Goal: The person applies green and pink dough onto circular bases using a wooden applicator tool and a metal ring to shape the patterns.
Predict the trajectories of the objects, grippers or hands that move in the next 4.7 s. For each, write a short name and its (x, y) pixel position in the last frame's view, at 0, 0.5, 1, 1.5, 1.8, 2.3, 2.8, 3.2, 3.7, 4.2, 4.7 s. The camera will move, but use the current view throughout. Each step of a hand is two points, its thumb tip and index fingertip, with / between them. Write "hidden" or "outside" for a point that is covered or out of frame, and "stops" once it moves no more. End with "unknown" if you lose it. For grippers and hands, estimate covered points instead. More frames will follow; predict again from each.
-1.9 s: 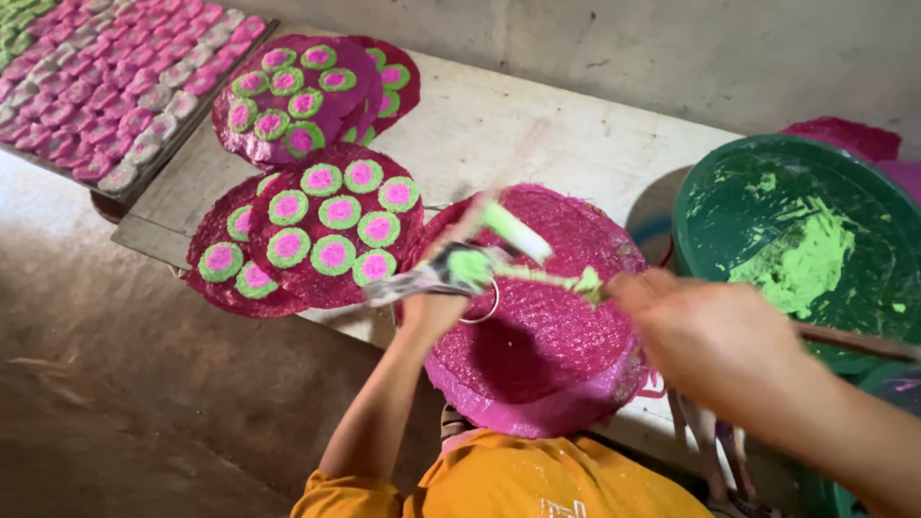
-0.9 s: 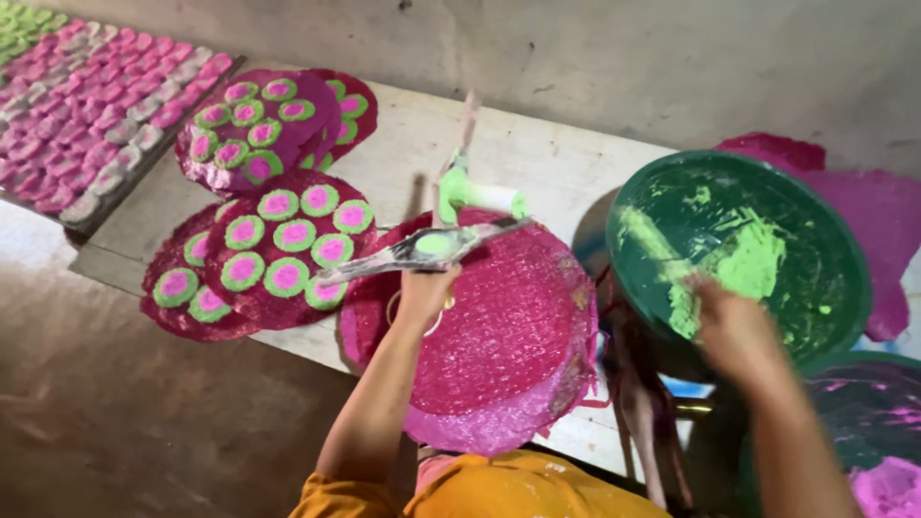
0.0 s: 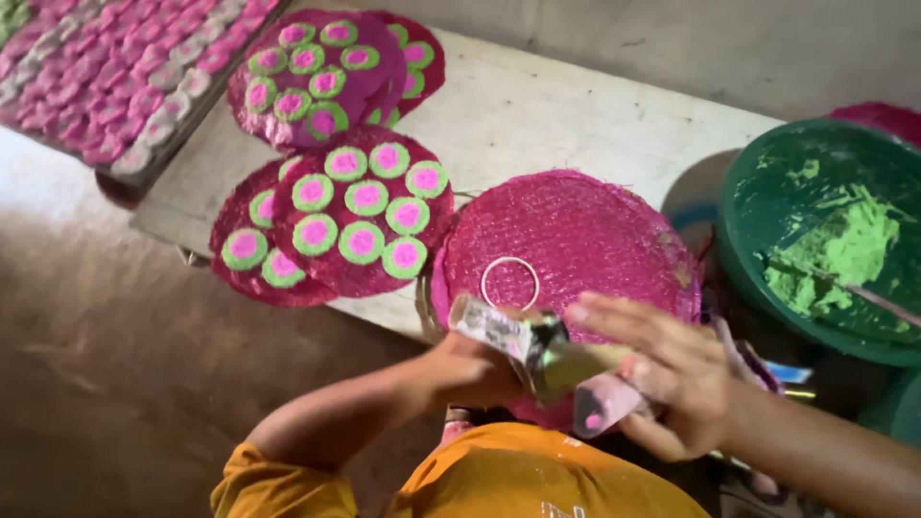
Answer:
wooden dough press with brass nozzle: (554, 363) (462, 336) (680, 337) (641, 319) (537, 279) (522, 281) (494, 266) (514, 261) (501, 278) (613, 260) (633, 263)
thin shaping ring: (509, 285) (509, 285) (499, 280) (484, 285) (480, 300) (480, 300) (480, 300) (480, 300) (480, 300) (474, 293) (492, 244)
left hand: (549, 384)/(561, 357) (442, 326)/(455, 289) (478, 270)/(466, 256) (465, 303)/(468, 292) (450, 249)/(477, 221) (432, 188)/(455, 173) (413, 178)/(439, 180) (435, 175)/(463, 182) (430, 181)/(452, 193) (467, 316)/(483, 231) (489, 276)/(495, 197)
right hand: (609, 389)/(622, 338) (505, 413)/(470, 351) (621, 432)/(638, 378) (591, 408)/(611, 355) (554, 355)/(528, 324) (612, 321)/(598, 356) (548, 286)/(548, 319) (554, 286)/(563, 332) (552, 304)/(555, 359) (658, 297)/(612, 305) (677, 306)/(609, 310)

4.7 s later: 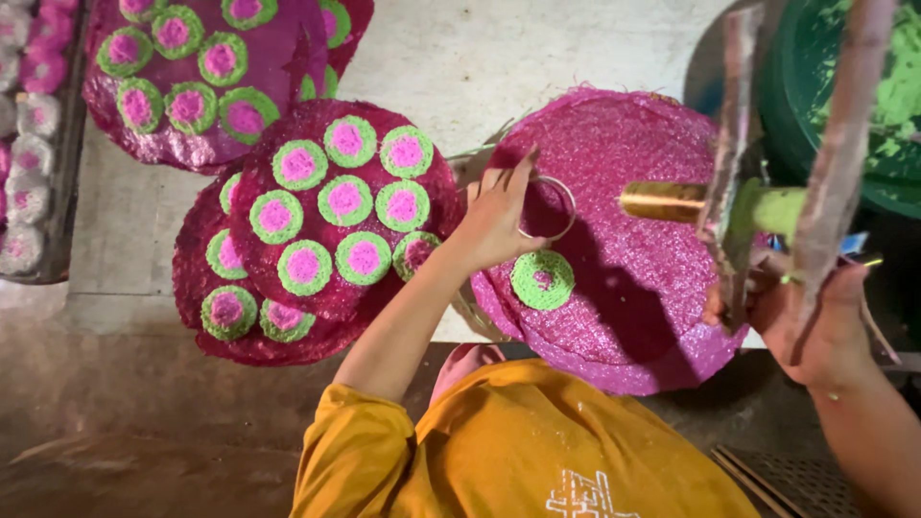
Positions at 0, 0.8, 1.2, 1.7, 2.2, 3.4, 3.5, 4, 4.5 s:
wooden dough press with brass nozzle: (763, 209) (572, 173) (591, 157) (617, 199) (819, 239) (817, 272) (799, 269) (685, 239) (576, 210)
thin shaping ring: (543, 209) (543, 210) (543, 210) (543, 210) (544, 211) (555, 231) (549, 237) (554, 251) (554, 251)
left hand: (554, 253)/(532, 148) (449, 91)/(476, 101) (474, 81)/(495, 93) (479, 112)/(526, 116) (560, 242)/(520, 150) (535, 284)/(548, 245) (543, 281)/(552, 261) (575, 226)/(563, 156) (476, 120)/(492, 144)
right hand: (874, 279)/(721, 262) (625, 180)/(643, 244) (629, 175)/(637, 202) (689, 209)/(683, 259) (875, 315)/(757, 282) (857, 352)/(747, 318) (844, 349)/(735, 318) (767, 286)/(682, 286) (635, 220)/(639, 258)

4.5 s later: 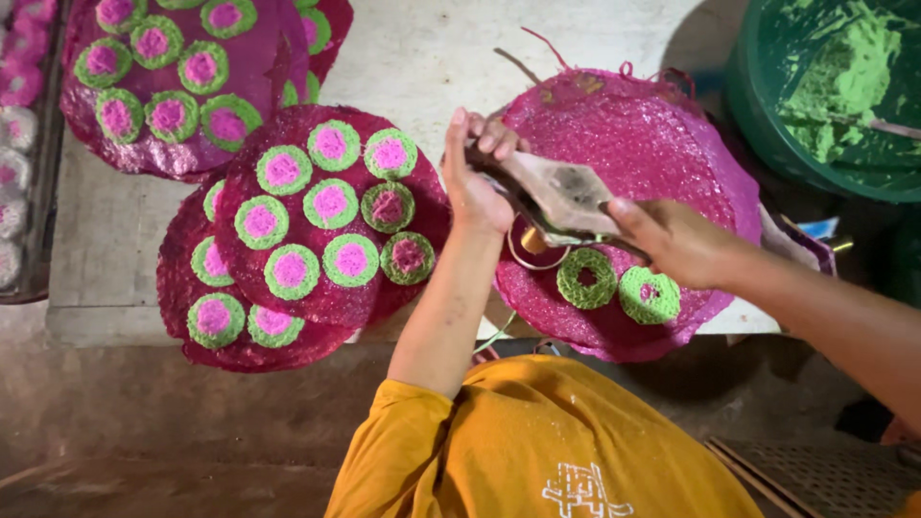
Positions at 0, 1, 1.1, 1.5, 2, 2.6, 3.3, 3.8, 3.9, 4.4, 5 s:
wooden dough press with brass nozzle: (558, 199) (575, 223) (598, 205) (722, 214) (781, 220) (702, 405) (854, 265) (763, 31) (764, 20) outside outside
wooden spatula stick: (889, 128) (889, 128) (889, 128) (889, 128) (889, 128) (889, 128) (889, 128) (862, 97) (858, 94) (913, 29) outside
thin shaping ring: (538, 240) (538, 240) (538, 240) (535, 244) (551, 174) (541, 157) stops
left hand: (457, 116)/(474, 140) (486, 136)/(497, 162) (509, 138)/(523, 144) (542, 287)/(523, 195) (584, 231)/(580, 105) (660, 379)/(675, 377) (721, 253)/(722, 250) (776, 83)/(767, 70) (780, 68)/(774, 41) (861, 15)/outside outside
right hand: (615, 205)/(623, 245) (629, 221)/(634, 255) (660, 213)/(666, 255) (806, 272)/(720, 265) (803, 302)/(735, 293) (850, 492)/(853, 424) outside (919, 92)/outside (920, 89)/(905, 80) outside outside

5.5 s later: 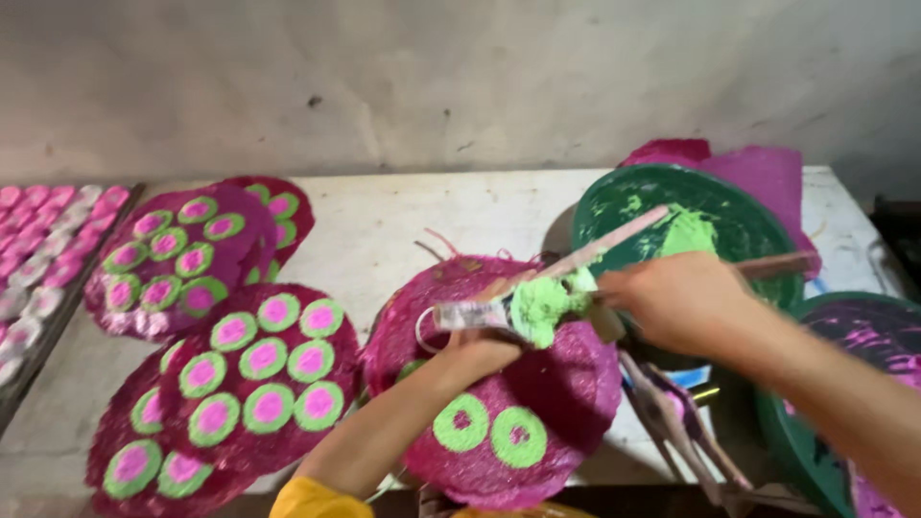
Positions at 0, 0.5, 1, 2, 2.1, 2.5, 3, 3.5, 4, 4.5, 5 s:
wooden dough press with brass nozzle: (535, 299) (449, 311) (420, 322) (348, 298) (353, 298) (363, 281) (409, 246) (517, 298) (457, 414) (486, 378) (601, 361)
wooden spatula stick: (691, 278) (610, 310) (551, 327) (559, 318) (500, 313) (479, 354) (497, 340) (709, 305) stops
round pink mesh mat: (492, 381) (492, 381) (492, 381) (492, 381) (492, 381) (492, 381) (492, 381) (492, 381) (492, 381) (492, 381) (501, 360)
left hand: (504, 312)/(526, 279) (421, 279)/(454, 284) (425, 339)/(418, 275) (368, 307)/(367, 291) (364, 302)/(349, 266) (382, 291)/(372, 256) (419, 272)/(374, 212) (490, 363)/(501, 341) (444, 440)/(460, 406) (437, 395)/(460, 344) (428, 373)/(413, 350)
right hand: (626, 311)/(612, 295) (523, 344)/(507, 316) (476, 358)/(465, 333) (497, 330)/(497, 308) (472, 323)/(463, 291) (469, 358)/(461, 332) (505, 346)/(498, 327) (604, 264)/(626, 208) (491, 441)/(471, 386) (528, 469)/(500, 410) (571, 457)/(578, 386)

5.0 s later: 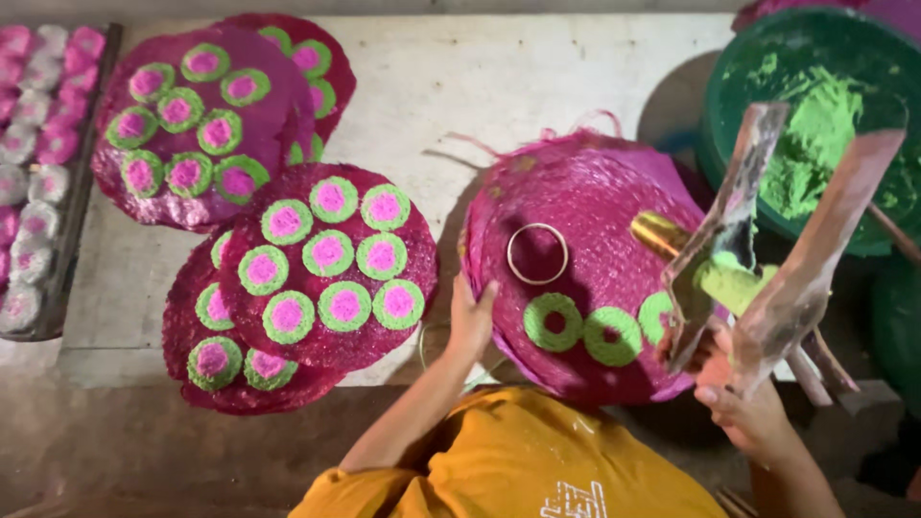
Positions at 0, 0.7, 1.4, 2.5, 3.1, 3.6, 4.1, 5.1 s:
wooden dough press with brass nozzle: (737, 285) (658, 282) (564, 268) (550, 280) (731, 278) (754, 272) (657, 264) (549, 181)
thin shaping ring: (537, 253) (532, 295) (524, 295) (524, 295) (535, 294) (534, 224) (527, 232) (524, 230)
left hand: (496, 282)/(474, 256) (523, 330)/(528, 287) (443, 195)/(463, 198) (449, 199)/(463, 214) (541, 336)/(533, 248) (541, 265)/(533, 182) (535, 238)/(544, 207) (442, 121)/(465, 140)
right hand: (702, 393)/(690, 307) (686, 375)/(627, 322) (642, 272)/(646, 290) (617, 292)/(627, 342) (811, 330)/(689, 322) (826, 328)/(703, 296) (717, 293)/(652, 311) (582, 193)/(603, 222)

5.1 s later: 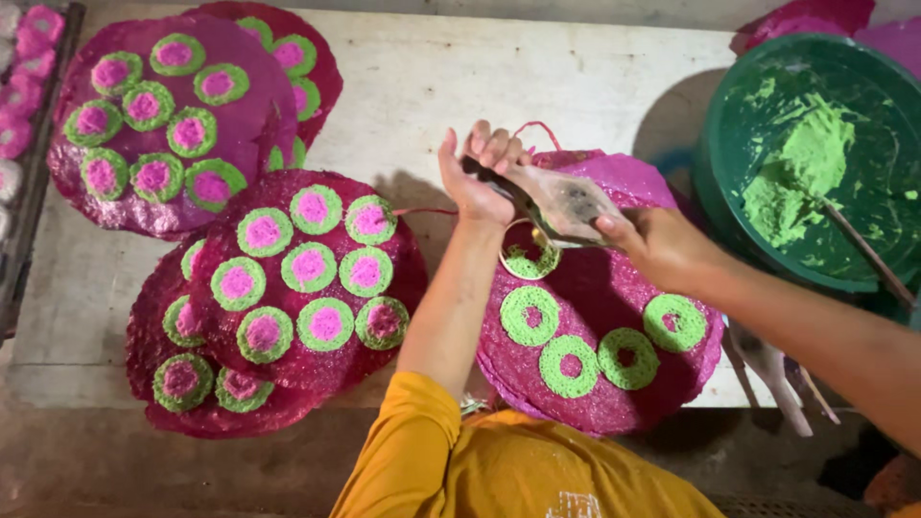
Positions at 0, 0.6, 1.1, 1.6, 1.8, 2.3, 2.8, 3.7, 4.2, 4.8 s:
wooden dough press with brass nozzle: (564, 204) (604, 225) (753, 284) (810, 320) (808, 319) (832, 327) outside outside outside (919, 363)
thin shaping ring: (530, 249) (530, 249) (539, 257) (544, 250) (544, 250) (544, 250) (544, 250) (544, 250) (555, 241) (588, 238)
left hand: (450, 132)/(476, 155) (490, 175)/(533, 169) (556, 280)/(553, 254) (559, 232)/(567, 233) (564, 263)/(567, 250) (636, 211)/(644, 215) (576, 273)/(582, 257) (818, 226)/(840, 212) (584, 256)/(536, 186) (609, 274)/(570, 198)
right hand: (600, 221)/(615, 247) (666, 231)/(679, 282) (816, 350)/(714, 330) (859, 395)/(745, 366) (854, 393)/(746, 359) (883, 402)/(775, 358) outside/(857, 403) outside outside/(866, 394) outside/(842, 377)

